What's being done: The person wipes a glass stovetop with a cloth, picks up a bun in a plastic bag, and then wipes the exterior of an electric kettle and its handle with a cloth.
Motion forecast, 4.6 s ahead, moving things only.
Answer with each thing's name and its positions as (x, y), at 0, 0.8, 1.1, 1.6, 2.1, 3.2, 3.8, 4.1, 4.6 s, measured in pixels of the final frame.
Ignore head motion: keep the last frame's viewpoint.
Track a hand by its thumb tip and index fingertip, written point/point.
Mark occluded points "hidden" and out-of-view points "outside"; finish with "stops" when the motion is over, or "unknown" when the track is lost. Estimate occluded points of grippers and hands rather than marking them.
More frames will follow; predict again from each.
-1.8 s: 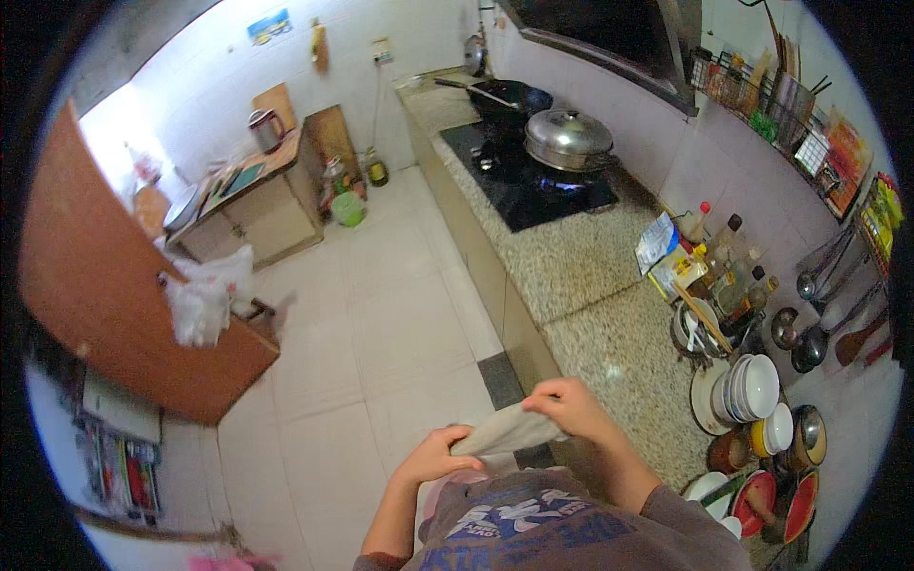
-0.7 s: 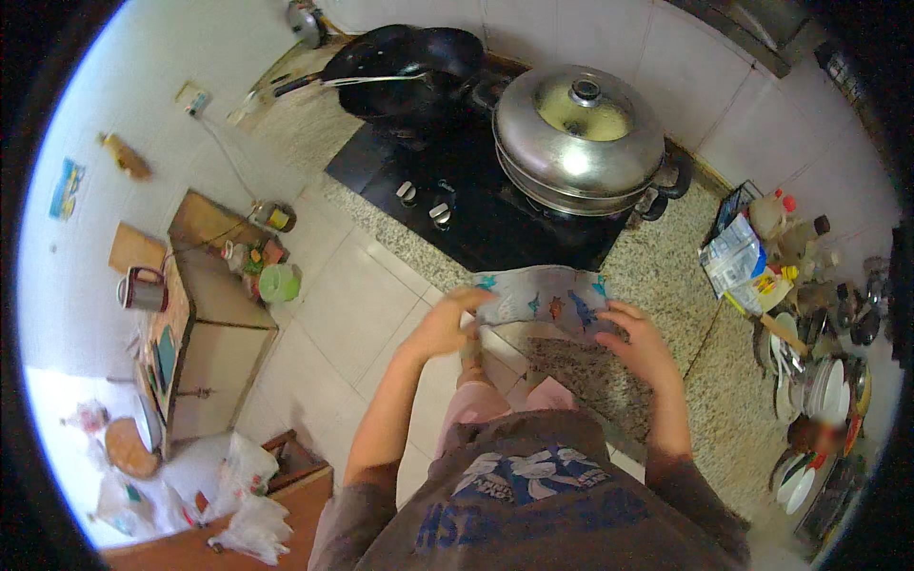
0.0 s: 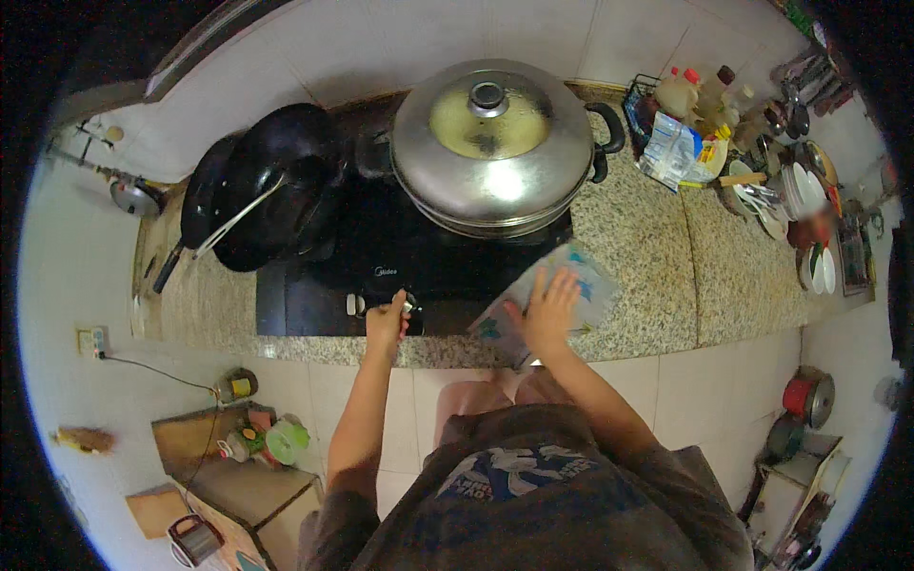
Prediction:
grey cloth with blue pattern: (546, 304) (574, 225) (560, 129) (571, 281) (569, 148) (450, 157) (364, 288) (279, 287) (406, 338)
left hand: (402, 294)/(406, 312) (394, 350)/(405, 361) (389, 418)/(403, 425) (409, 371)/(421, 379) (403, 425)/(417, 429) (311, 422)/(322, 425) (300, 403)/(311, 404) (300, 439)/(310, 438) (279, 395)/(285, 395)
right hand: (507, 305)/(539, 268) (551, 197)/(555, 176) (552, 146)/(559, 134) (554, 297)/(555, 262) (543, 173)/(545, 154) (406, 158)/(423, 138) (362, 297)/(350, 299) (266, 297)/(257, 276) (417, 360)/(401, 346)

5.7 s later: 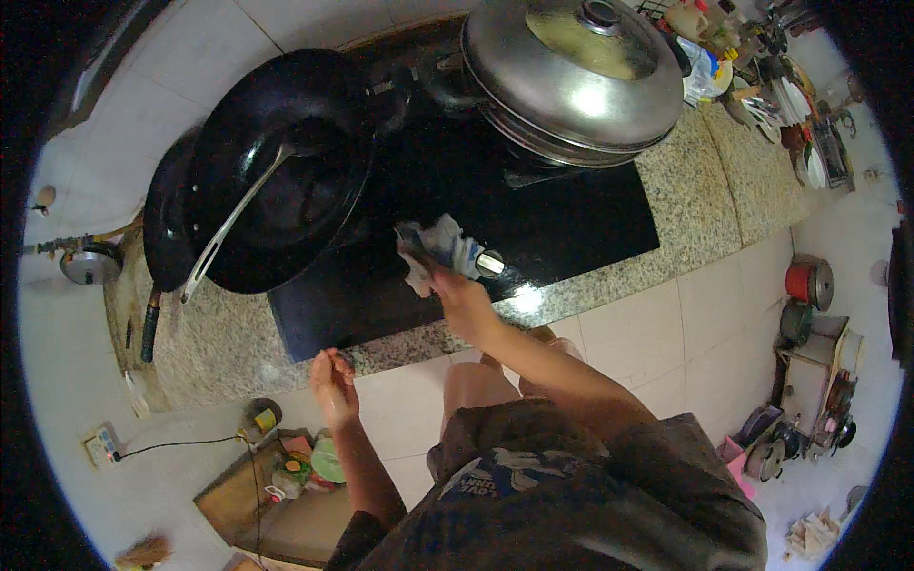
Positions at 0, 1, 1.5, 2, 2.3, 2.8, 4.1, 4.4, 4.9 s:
grey cloth with blue pattern: (437, 251) (622, 222) (593, 207) (518, 228) (635, 199) (533, 215) (472, 179) (491, 151) hidden
left hand: (320, 357)/(330, 354) (501, 302)/(497, 278) (492, 309)/(499, 296) (461, 310)/(456, 303) (413, 310)/(412, 312) (435, 345)/(433, 345) (301, 408)/(306, 411) (307, 401)/(310, 405) (314, 440)/(319, 444)
right hand: (438, 293)/(422, 273) (601, 236)/(606, 226) (579, 231)/(577, 208) (517, 259)/(508, 239) (604, 211)/(612, 191) (544, 240)/(528, 233) (441, 209)/(442, 177) (462, 168)/(465, 139) (398, 187)/(401, 163)

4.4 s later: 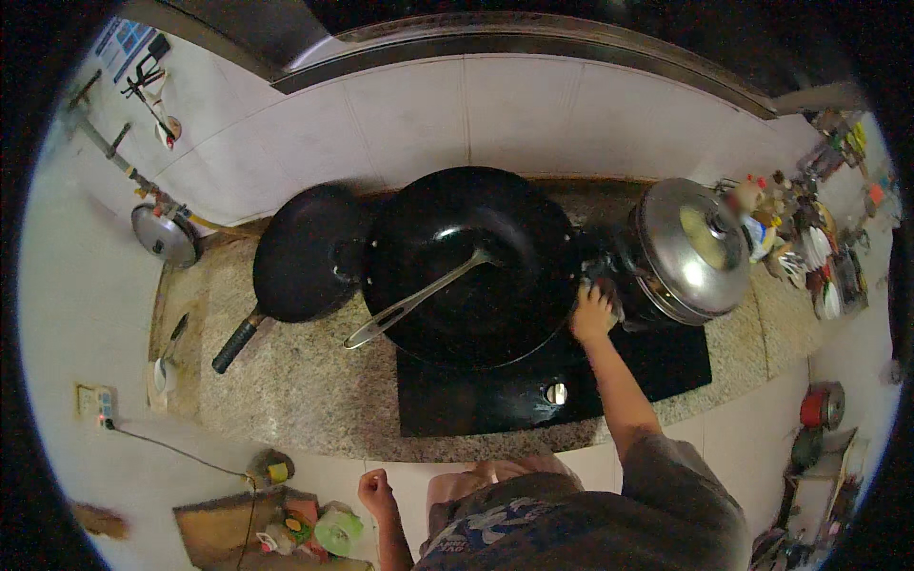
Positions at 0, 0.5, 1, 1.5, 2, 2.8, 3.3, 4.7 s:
grey cloth with blue pattern: (600, 297) hidden hidden hidden (430, 393) (414, 272) (400, 377) (702, 377)
left hand: (378, 472)/(379, 475) (370, 508)/(374, 513) (375, 509)/(379, 514) (297, 564)/outside (297, 551)/(303, 552) (341, 551)/(352, 557) (369, 557)/(376, 564) (423, 511)/(426, 519)
right hand: (575, 305)/(581, 282) (527, 309)/(532, 290) (550, 264)/(554, 249) (547, 313)/(551, 293) (442, 422)/(423, 399) (406, 295)/(413, 273) (403, 403)/(386, 380) (690, 381)/(692, 368)

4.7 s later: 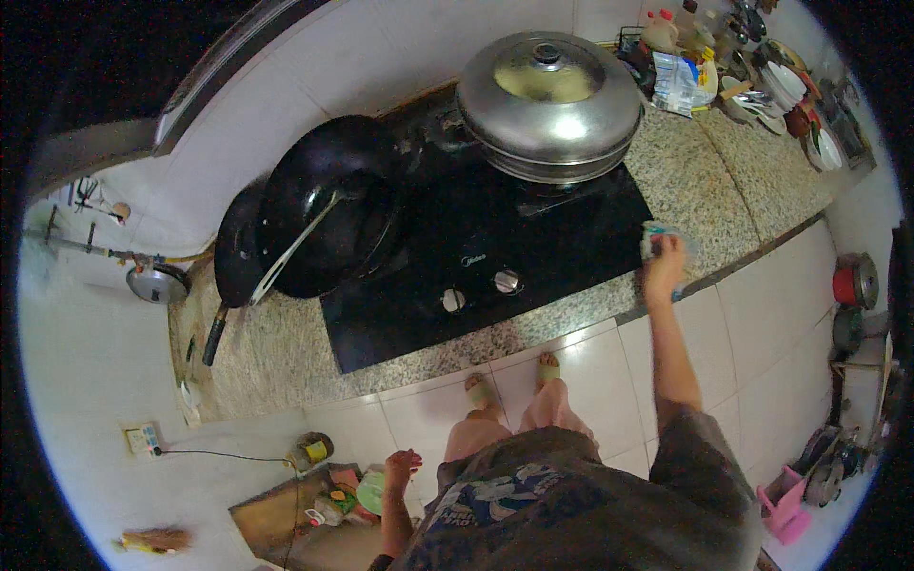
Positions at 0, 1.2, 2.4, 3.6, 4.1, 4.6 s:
grey cloth with blue pattern: (665, 248) (645, 205) (459, 251) (498, 247) (499, 327) (422, 287)
left hand: (410, 451)/(416, 459) (392, 438)/(398, 443) (406, 467)/(415, 468) (410, 459)/(415, 460) (429, 461)/(435, 462) (417, 455)/(420, 453)
right hand: (652, 256)/(650, 241) (634, 209)/(633, 200) (436, 275)/(442, 279) (502, 264)/(501, 239) (503, 313)/(511, 304) (419, 301)/(406, 294)

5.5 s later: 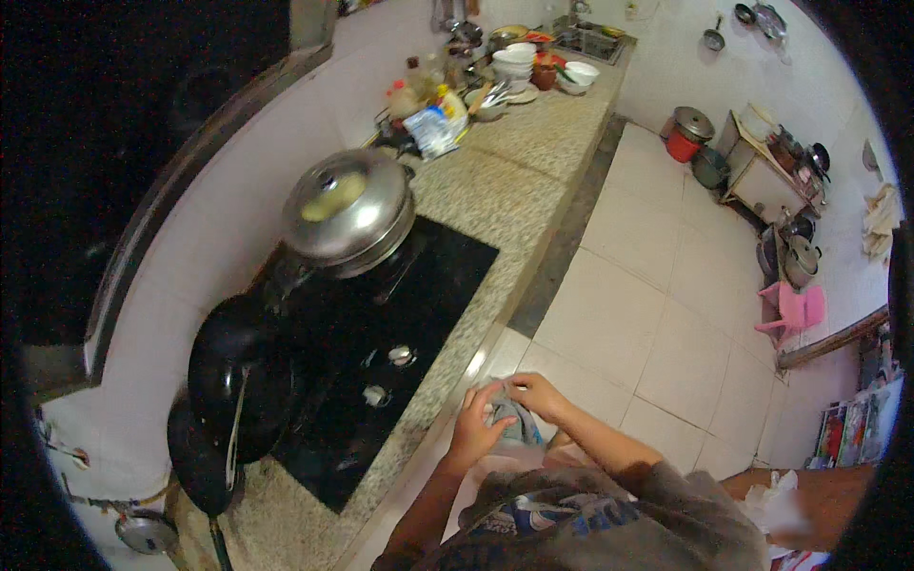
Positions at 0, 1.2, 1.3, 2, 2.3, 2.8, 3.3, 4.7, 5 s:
grey cloth with blue pattern: (511, 414) (780, 354) (782, 363) (829, 367) (850, 392) (862, 436) (860, 449) hidden hidden
left hand: (509, 413)/(499, 389) (780, 356)/(790, 348) (782, 366)/(793, 359) (831, 368)/(829, 370) (855, 394)/(851, 395) (862, 441)/(860, 441) (859, 455)/(858, 455) unknown
right hand: (506, 393)/(501, 388) (774, 354)/(776, 362) (777, 359)/(778, 368) (820, 428)/(818, 432) (816, 461)/(808, 468) (848, 453)/(844, 457) unknown

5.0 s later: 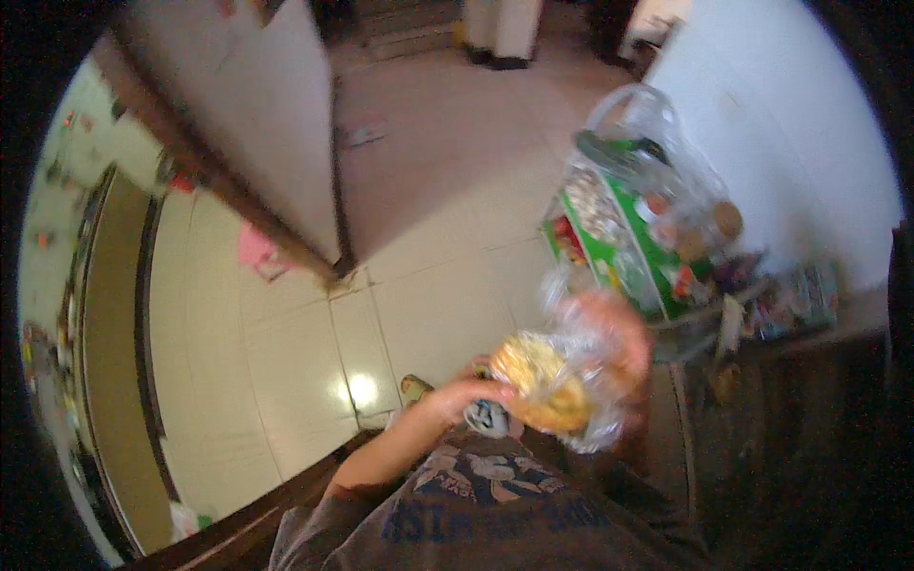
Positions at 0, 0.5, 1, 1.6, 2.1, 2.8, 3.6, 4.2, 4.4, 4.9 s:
grey cloth with blue pattern: (487, 417) (243, 355) (165, 327) (121, 365) (101, 389) (88, 409) (80, 424) (92, 418) stops
bun in a clear plastic bag: (547, 383) (124, 306) (91, 270) (69, 333) (58, 356) (62, 388) (62, 419) (69, 405) (70, 399) (69, 414)
left hand: (512, 385)/(520, 369) (227, 326)/(244, 319) (152, 318)/(162, 312) (113, 357)/(117, 364) (97, 379)/(100, 385) (91, 393)/(86, 389) (80, 420)/(80, 424) (89, 422)/(92, 423) stops
right hand: (600, 365)/(610, 308) (311, 314)/(312, 299) (165, 283)/(168, 271) (116, 329)/(114, 326) (88, 351)/(84, 352) (90, 391)/(94, 391) (86, 414)/(89, 415) (79, 388)/(81, 387) (82, 382)/(84, 381) (82, 403)/(84, 404)

